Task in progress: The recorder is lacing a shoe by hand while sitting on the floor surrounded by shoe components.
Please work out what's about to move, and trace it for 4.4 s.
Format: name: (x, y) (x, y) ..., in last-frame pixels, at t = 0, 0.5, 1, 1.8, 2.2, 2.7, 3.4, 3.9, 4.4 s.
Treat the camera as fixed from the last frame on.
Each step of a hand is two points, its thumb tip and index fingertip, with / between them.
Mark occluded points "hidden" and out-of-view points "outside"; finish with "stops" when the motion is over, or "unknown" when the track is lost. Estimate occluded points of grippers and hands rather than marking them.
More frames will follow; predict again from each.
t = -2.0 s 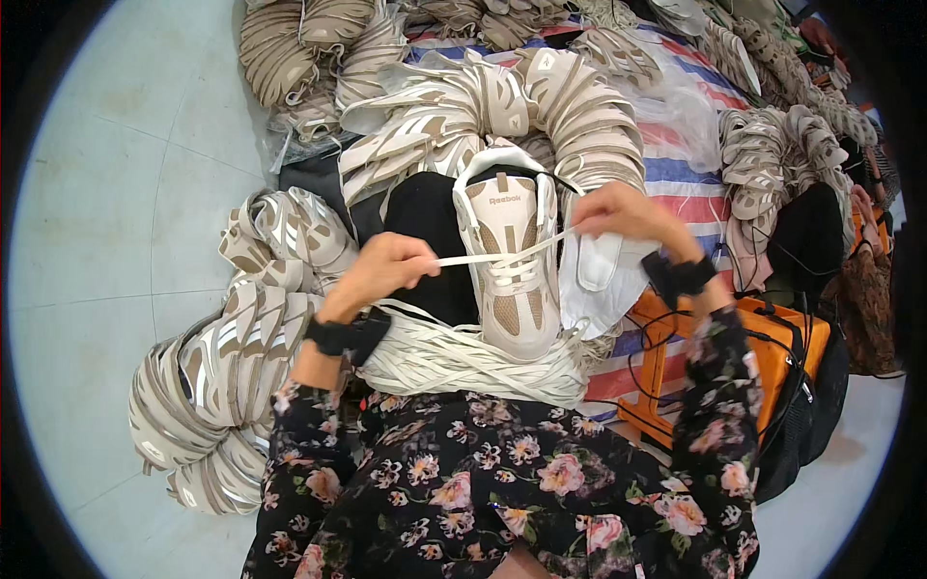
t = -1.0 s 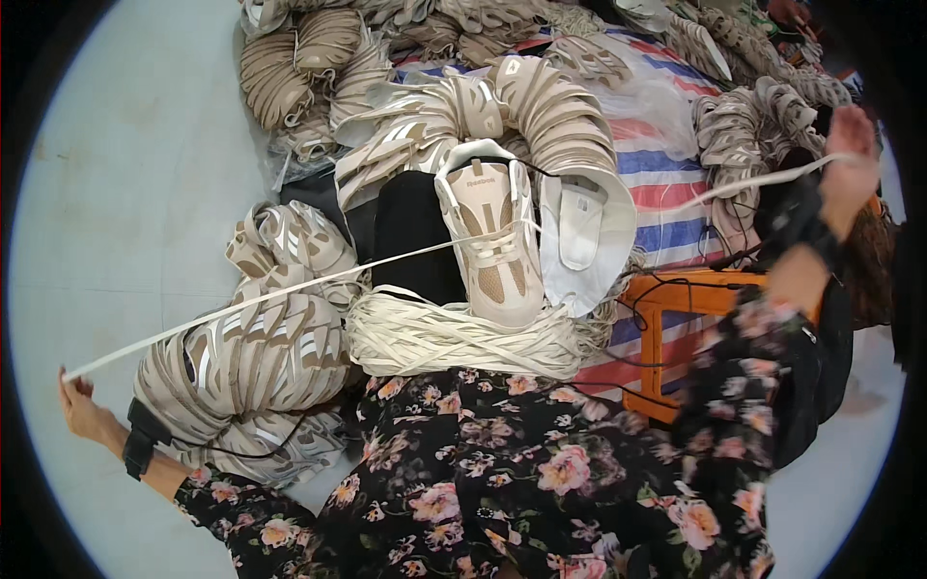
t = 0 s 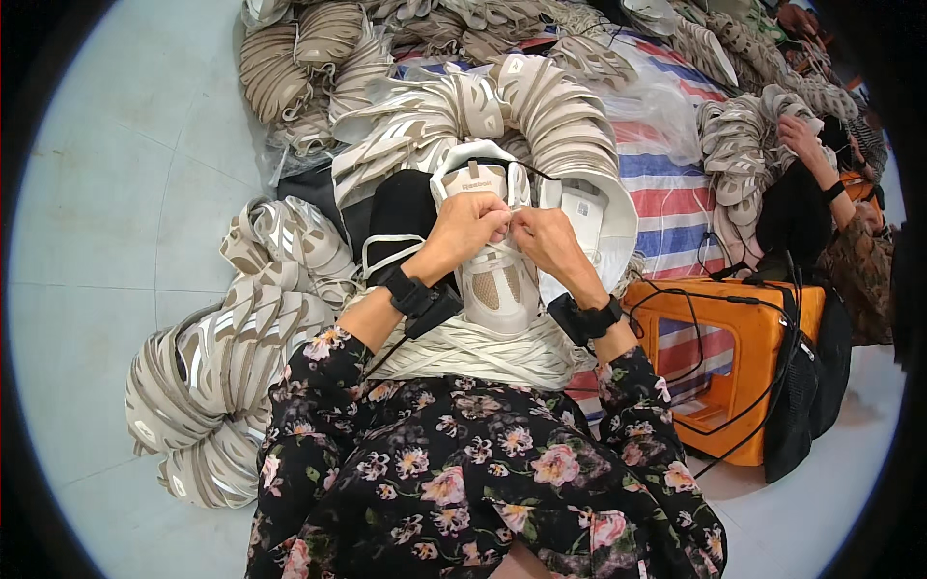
cream flat shoelace: (492, 246) (476, 255) (475, 260) (488, 252) (489, 253) (492, 251) (489, 254) (497, 246) (508, 250)
left hand: (506, 212)/(508, 220) (454, 243)/(454, 254) (457, 241)/(450, 247) (462, 277)/(457, 268) (448, 280)/(442, 275) (469, 246)/(466, 265) (449, 247)/(445, 237) (483, 218)/(489, 203) (500, 225)/(502, 221)
right hand: (518, 225)/(520, 228) (476, 228)/(471, 224) (475, 241)/(467, 234) (507, 224)/(503, 204) (579, 162)/(569, 144) (515, 210)/(508, 194) (476, 226)/(477, 217) (529, 235)/(515, 204) (525, 233)/(526, 208)

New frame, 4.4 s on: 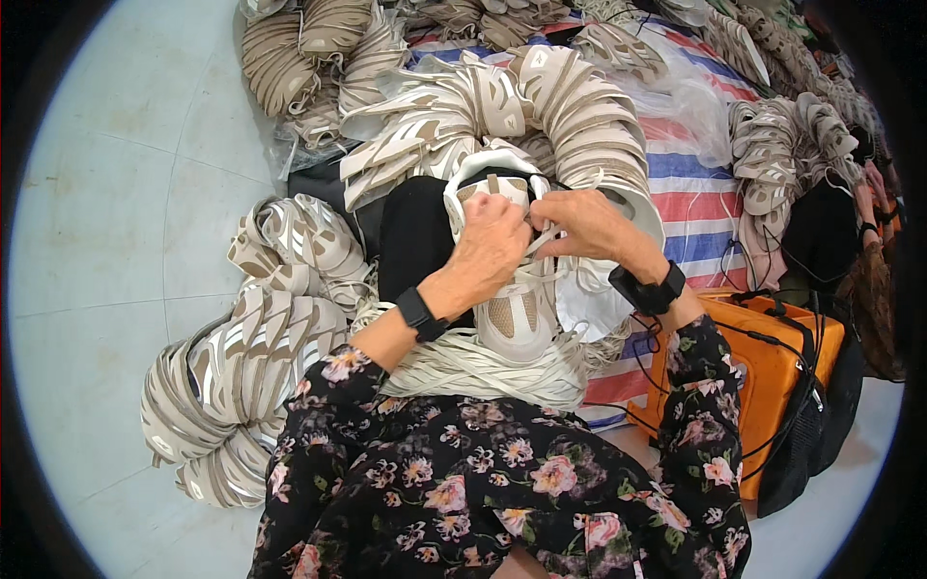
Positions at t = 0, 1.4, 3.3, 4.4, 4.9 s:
cream flat shoelace: (524, 268) (502, 261) (503, 285) (506, 262) (495, 274)
left hand: (517, 241)/(519, 236) (461, 239)/(454, 225) (172, 274)/(172, 249) (447, 221)/(454, 219) (470, 251)/(468, 259)
right hand: (544, 250)/(546, 223) (554, 310)/(566, 311) (746, 218)/(732, 190) (521, 223)/(523, 217) (493, 252)/(487, 243)

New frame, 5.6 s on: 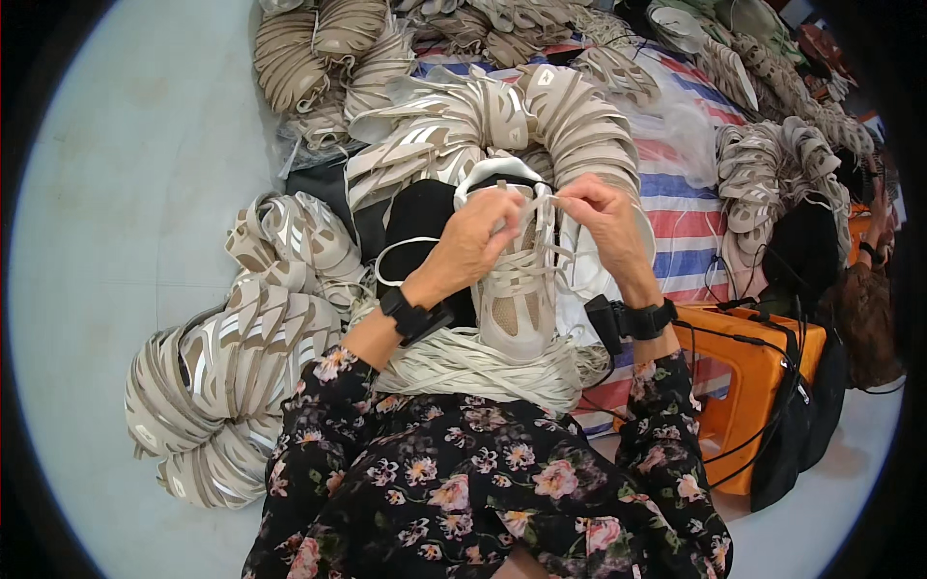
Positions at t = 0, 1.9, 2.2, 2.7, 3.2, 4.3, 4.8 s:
left hand: (506, 223)/(504, 213) (494, 234)/(484, 195) (494, 234)/(485, 197) (457, 212)/(472, 197) (451, 201)/(448, 185) (494, 241)/(487, 239) (493, 242)/(494, 237)
right hand: (562, 209)/(558, 202) (533, 242)/(531, 241) (520, 243)/(516, 242) (515, 249)/(513, 241) (480, 294)/(473, 282) (523, 282)/(526, 278) (534, 241)/(530, 232)

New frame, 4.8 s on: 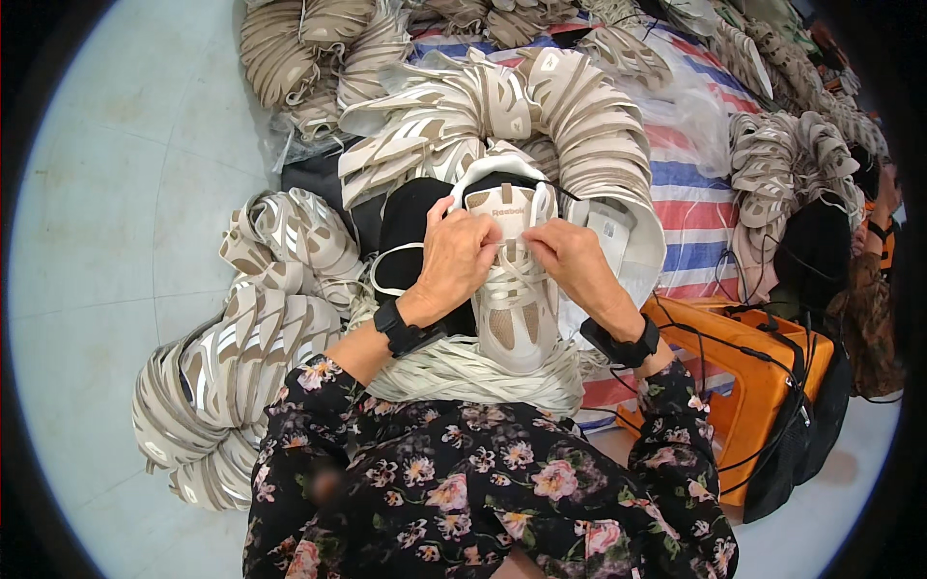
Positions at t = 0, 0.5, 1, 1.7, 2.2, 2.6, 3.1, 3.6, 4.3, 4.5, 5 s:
left hand: (490, 246)/(491, 242) (494, 241)/(492, 235) (494, 246)/(491, 237) (484, 248)/(477, 249) (479, 239)/(480, 235) (368, 206)/(374, 198) (459, 291)/(471, 269) (466, 270)/(453, 271) (436, 259)/(438, 247) (449, 239)/(448, 205) (486, 252)/(501, 238)
right hand: (533, 245)/(529, 235) (528, 247)/(520, 237) (554, 243)/(552, 234) (525, 239)/(524, 231) (549, 223)/(541, 196) (608, 202)/(608, 195) (531, 239)/(529, 220) (525, 242)/(527, 229) (597, 198)/(593, 187) (542, 231)/(541, 205) (540, 236)/(522, 210)

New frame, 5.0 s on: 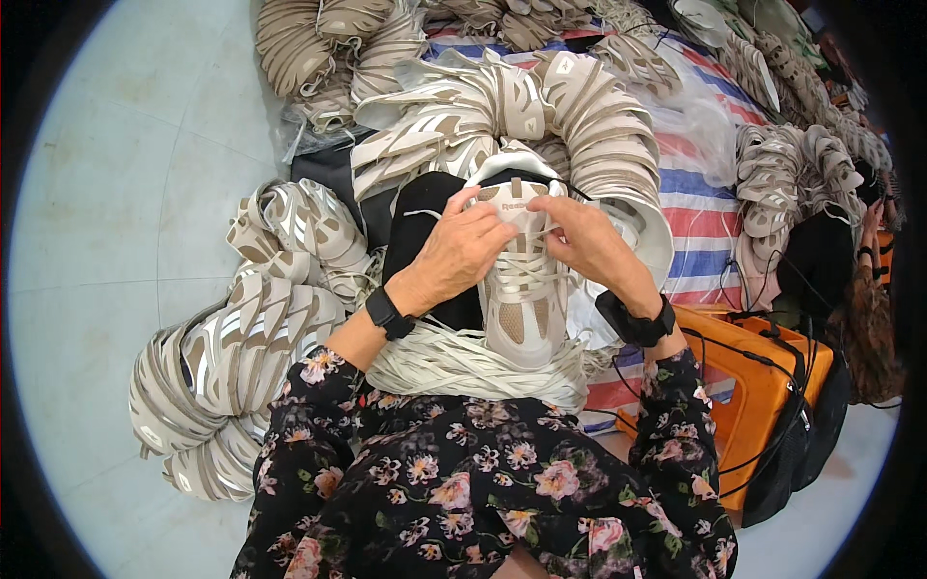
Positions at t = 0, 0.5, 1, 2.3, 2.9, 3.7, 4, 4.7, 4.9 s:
left hand: (498, 247)/(514, 233) (491, 248)/(503, 244) (489, 248)/(492, 240) (473, 224)/(470, 206) (485, 268)/(465, 264) (292, 249)/(298, 264) (426, 228)/(419, 218) (344, 222)/(333, 246) (388, 237)/(385, 221)
right hand: (551, 233)/(535, 206) (545, 238)/(536, 217) (554, 237)/(533, 215) (546, 228)/(554, 244) (528, 226)/(535, 222) (568, 227)/(567, 201) (555, 319)/(562, 300) (552, 255)/(552, 254) (552, 244)/(556, 215)

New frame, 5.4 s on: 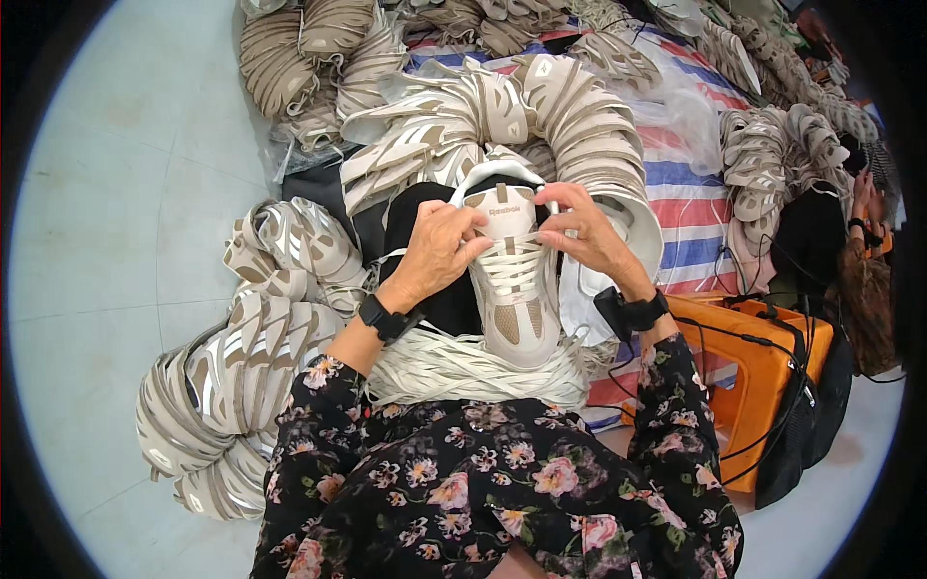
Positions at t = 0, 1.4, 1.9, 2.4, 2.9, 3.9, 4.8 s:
left hand: (487, 240)/(482, 228) (146, 352)/(143, 342) (381, 191)/(371, 166) (511, 221)/(517, 224) (522, 226)/(526, 230) (456, 245)/(460, 249) (470, 247)/(463, 252)
right hand: (543, 242)/(548, 236) (740, 238)/(740, 233) (583, 210)/(588, 184) (552, 243)/(549, 244) (553, 243)/(554, 247) (496, 227)/(492, 218) (501, 238)/(498, 233)

